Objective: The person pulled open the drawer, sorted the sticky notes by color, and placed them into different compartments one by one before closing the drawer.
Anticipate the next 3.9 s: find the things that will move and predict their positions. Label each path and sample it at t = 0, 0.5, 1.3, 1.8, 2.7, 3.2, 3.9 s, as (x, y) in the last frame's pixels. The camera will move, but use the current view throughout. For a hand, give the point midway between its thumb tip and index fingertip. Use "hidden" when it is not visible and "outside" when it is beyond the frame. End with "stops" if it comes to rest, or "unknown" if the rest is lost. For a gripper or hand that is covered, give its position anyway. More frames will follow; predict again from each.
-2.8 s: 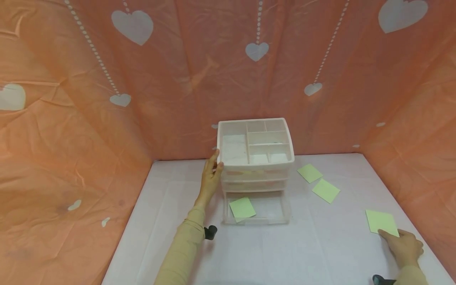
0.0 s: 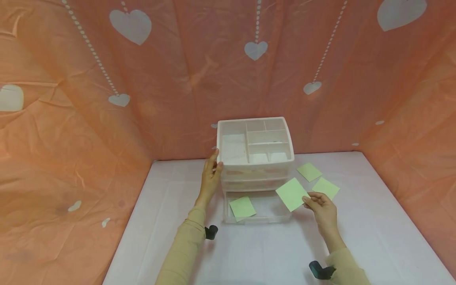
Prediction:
light green sticky note: (293, 195) (272, 198) (257, 201) stops
right hand: (302, 196) (281, 194) (265, 195) (260, 196) stops

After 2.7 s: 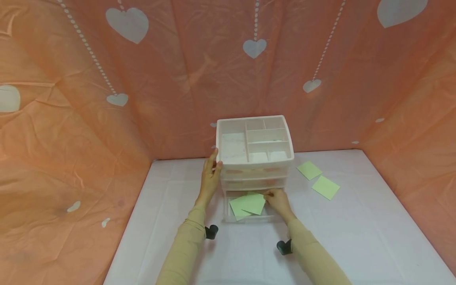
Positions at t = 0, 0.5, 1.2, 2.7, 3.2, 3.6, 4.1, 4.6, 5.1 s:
right hand: (262, 197) (263, 198) (263, 198) (316, 195) (327, 199) (326, 201) (331, 192) stops

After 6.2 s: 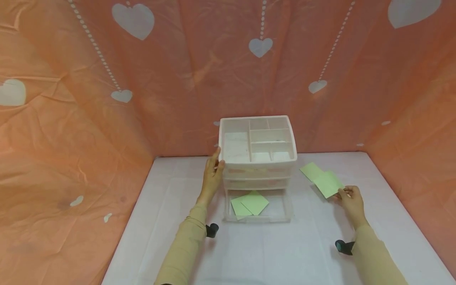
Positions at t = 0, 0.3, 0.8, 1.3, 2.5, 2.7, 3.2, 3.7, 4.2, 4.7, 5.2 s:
light green sticky note: (328, 184) (325, 188) (313, 191) (296, 195) (268, 203) stops
right hand: (338, 190) (336, 190) (321, 190) (305, 194) (277, 198) (275, 199) (276, 198) (280, 194) (307, 180) (315, 178) (307, 185)

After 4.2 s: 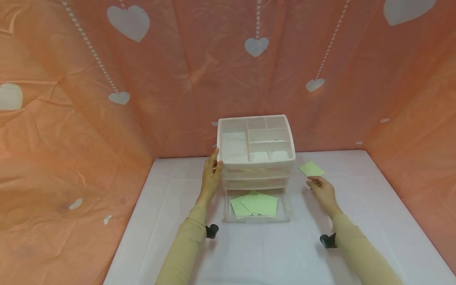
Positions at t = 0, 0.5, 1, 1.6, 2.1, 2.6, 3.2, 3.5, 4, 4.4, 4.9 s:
right hand: (306, 179) (315, 177) (307, 184) (305, 185) (303, 183) (305, 184) (305, 185) (310, 180) (313, 177) stops

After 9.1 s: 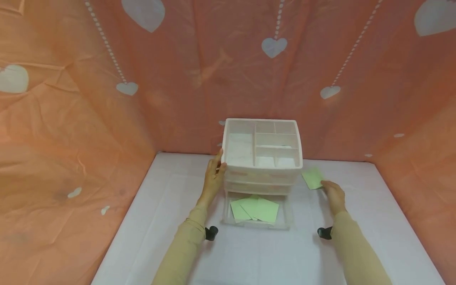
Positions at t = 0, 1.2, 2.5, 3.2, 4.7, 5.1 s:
light green sticky note: (313, 178) (327, 202) (330, 204) (307, 207) (275, 208) (275, 208)
right hand: (322, 181) (336, 207) (339, 206) (316, 208) (285, 203) (287, 203)

